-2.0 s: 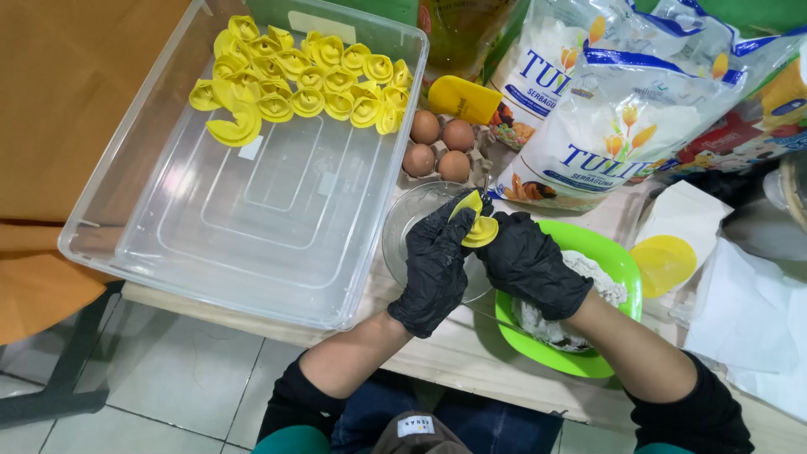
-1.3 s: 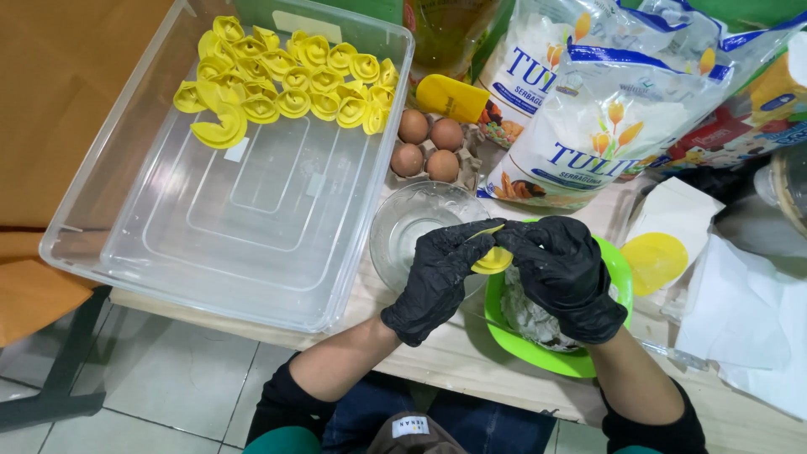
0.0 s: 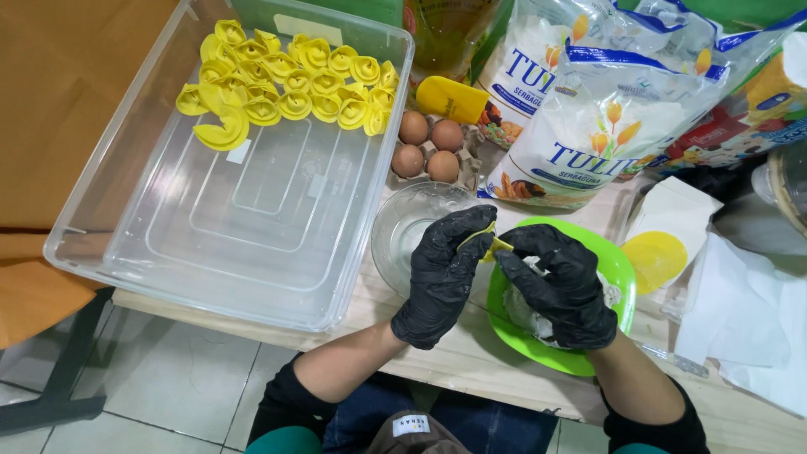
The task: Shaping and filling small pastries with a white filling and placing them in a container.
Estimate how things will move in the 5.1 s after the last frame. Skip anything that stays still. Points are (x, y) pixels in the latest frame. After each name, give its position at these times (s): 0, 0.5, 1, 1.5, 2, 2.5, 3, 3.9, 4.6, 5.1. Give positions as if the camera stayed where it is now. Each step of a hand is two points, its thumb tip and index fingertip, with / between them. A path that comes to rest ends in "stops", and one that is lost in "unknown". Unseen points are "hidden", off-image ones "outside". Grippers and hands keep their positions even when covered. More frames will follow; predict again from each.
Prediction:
yellow folded dumpling: (489, 243) (501, 249) (502, 253) (498, 255) (499, 261) (491, 255) (467, 239) (364, 133) (365, 140) (365, 140)
yellow folded dumpling: (224, 135) (224, 135) (224, 135) (224, 135) (224, 135) (224, 135) (224, 135) (237, 124) (263, 132) (460, 215)
left hand: (485, 235)/(481, 214) (499, 242)/(501, 229) (500, 242)/(504, 232) (511, 250)/(511, 238) (504, 249)/(505, 236) (507, 252)/(509, 238) (476, 265)/(466, 203) (244, 132)/(219, 117) (261, 129)/(256, 119) (447, 211)/(448, 189)
right hand: (499, 253)/(507, 245) (516, 248)/(520, 239) (513, 250)/(518, 232) (508, 253)/(532, 266) (504, 252)/(512, 249) (498, 249)/(512, 256) (484, 225)/(479, 207) (353, 114)/(376, 79) (319, 140)/(317, 101) (476, 223)/(489, 198)

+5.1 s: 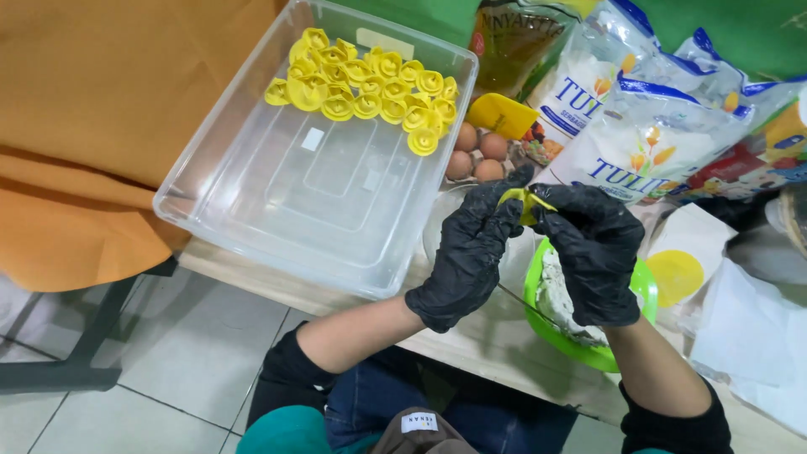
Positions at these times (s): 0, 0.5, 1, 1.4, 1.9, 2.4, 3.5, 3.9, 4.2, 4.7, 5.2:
yellow folded dumpling: (525, 206) (511, 228) (502, 222) (505, 231) (504, 241) (509, 242) (494, 220) (492, 219) (497, 222) (504, 232) (514, 230)
left hand: (515, 200)/(515, 183) (521, 216)/(512, 191) (504, 213)/(498, 189) (506, 221)/(505, 204) (505, 219)/(507, 211) (508, 220)/(513, 213) (486, 204)/(484, 186) (484, 209)/(479, 189) (505, 214)/(503, 197) (497, 225)/(497, 214) (522, 230)/(517, 206)
right hand: (535, 214)/(548, 194) (526, 241)/(528, 238) (517, 230)/(525, 223) (536, 222)/(530, 216) (530, 224)/(519, 216) (525, 233)/(516, 225) (527, 205)/(521, 205) (503, 217)/(508, 206) (504, 217)/(512, 207) (514, 217)/(513, 207) (522, 220)/(527, 215)

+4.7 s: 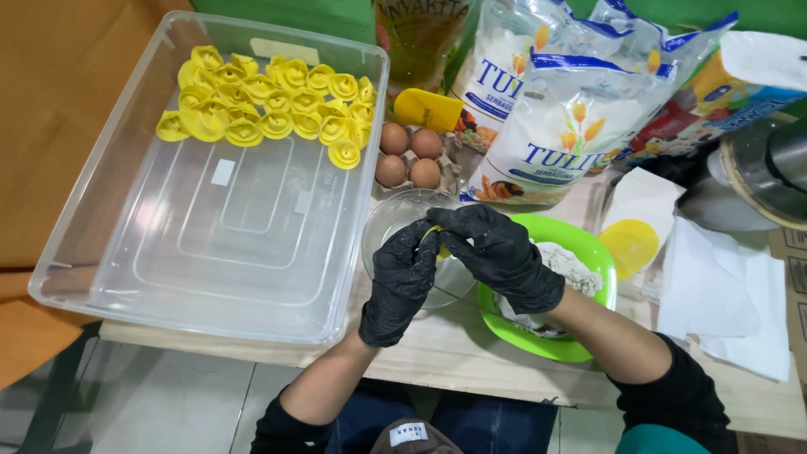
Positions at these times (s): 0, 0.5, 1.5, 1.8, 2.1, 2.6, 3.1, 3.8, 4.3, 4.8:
yellow folded dumpling: (439, 241) (451, 236) (450, 241) (448, 226) (341, 175) (299, 143) (313, 151) stops
yellow dumpling with loose wrapper: (203, 122) (203, 122) (203, 122) (203, 122) (203, 122) (193, 111) (261, 130) (396, 167) (485, 225) (457, 219)
left hand: (433, 233)/(431, 221) (456, 237)/(448, 211) (457, 233)/(450, 213) (468, 283)/(442, 208) (309, 200)/(278, 133) (208, 121)/(181, 114) (199, 117)/(175, 105) (381, 165)/(373, 143) (488, 220)/(476, 196) (477, 229)/(454, 185)
right hand: (443, 226)/(439, 216) (459, 223)/(463, 217) (459, 224)/(455, 216) (449, 214)/(453, 199) (348, 160)/(342, 141) (288, 125)/(298, 109) (301, 137)/(308, 105) (413, 166)/(416, 138) (494, 220)/(499, 194) (475, 224)/(473, 205)

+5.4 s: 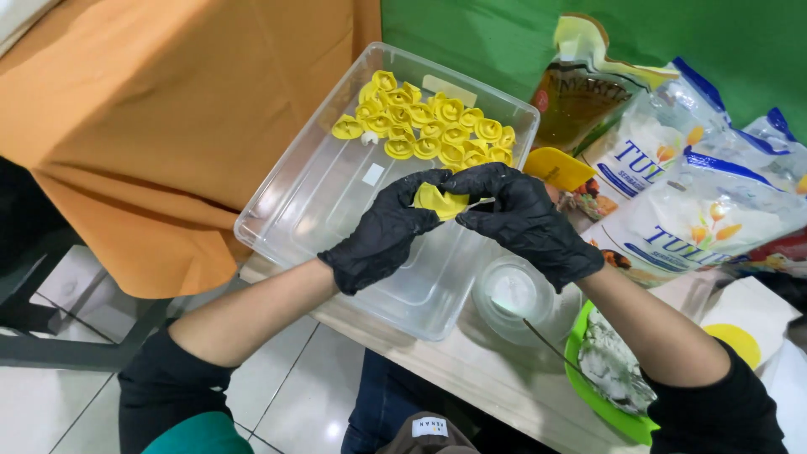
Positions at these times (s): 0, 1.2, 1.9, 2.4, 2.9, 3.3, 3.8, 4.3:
yellow dumpling with loose wrapper: (440, 202) (341, 161) (376, 169) (537, 249) (596, 292) (596, 308) (576, 292) (579, 282)
small lump of white filling: (368, 137) hidden (410, 135) (579, 264) (633, 311) (637, 284) (593, 292) (583, 289)
left hand: (449, 211)/(438, 165) (367, 181)/(362, 148) (389, 185)/(379, 142) (550, 263)/(542, 209) (611, 298)/(605, 266) (593, 291)/(584, 269) (566, 277)/(559, 262) (582, 288)/(567, 255)
right hand: (455, 216)/(452, 181) (377, 126)/(368, 117) (404, 132)/(401, 124) (556, 273)/(560, 244) (612, 314)/(610, 302) (614, 276)/(606, 268) (582, 297)/(586, 268) (587, 294)/(594, 281)

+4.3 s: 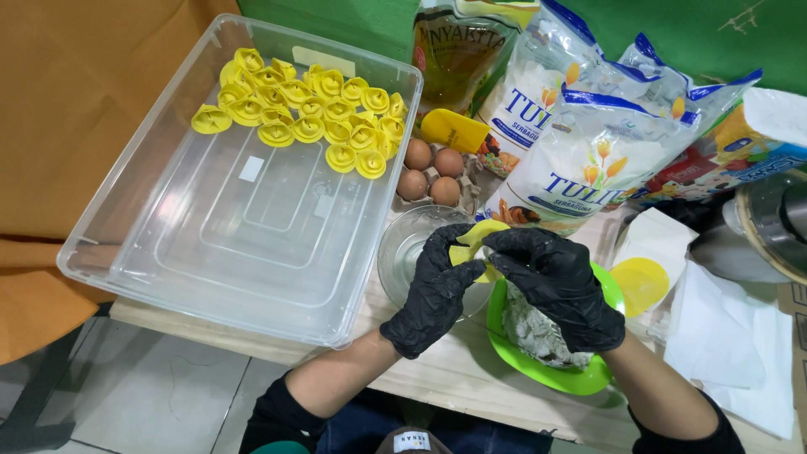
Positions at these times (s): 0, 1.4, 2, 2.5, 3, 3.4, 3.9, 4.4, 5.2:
left hand: (483, 252)/(466, 221) (497, 256)/(489, 233) (487, 252)/(485, 233) (481, 248)/(476, 223) (478, 248)/(477, 231) (486, 246)/(484, 229) (479, 244)/(476, 217) (485, 255)/(476, 224) (483, 252)/(476, 228)
right hand: (488, 258)/(491, 243) (485, 256)/(496, 246) (487, 258)/(495, 246) (481, 267)/(484, 252) (492, 277)/(486, 267) (496, 287)/(492, 275) (488, 264)/(494, 242) (484, 256)/(488, 243) (489, 262)/(493, 254)

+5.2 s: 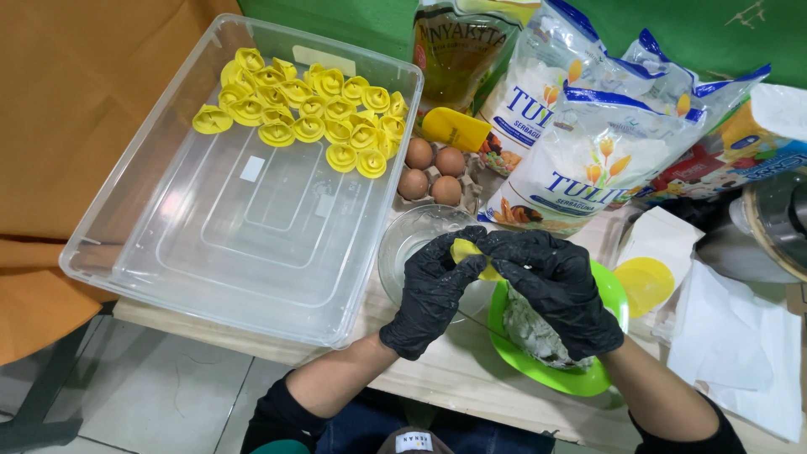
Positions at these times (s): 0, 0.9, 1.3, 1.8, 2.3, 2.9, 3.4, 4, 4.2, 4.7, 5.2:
yellow dumpling with loose wrapper: (475, 257) (489, 263) (492, 260) (491, 266) (490, 262) (482, 258) (479, 260) (474, 261) (472, 260) (481, 266) (487, 260)
right hand: (489, 262)/(493, 255) (477, 264)/(486, 243) (485, 254)/(493, 242) (485, 263)/(491, 251) (477, 268)/(484, 246) (487, 264)/(495, 249) (486, 259)/(491, 248) (479, 264)/(480, 253) (483, 261)/(483, 251) (493, 263)/(493, 252) (488, 253)/(497, 232)

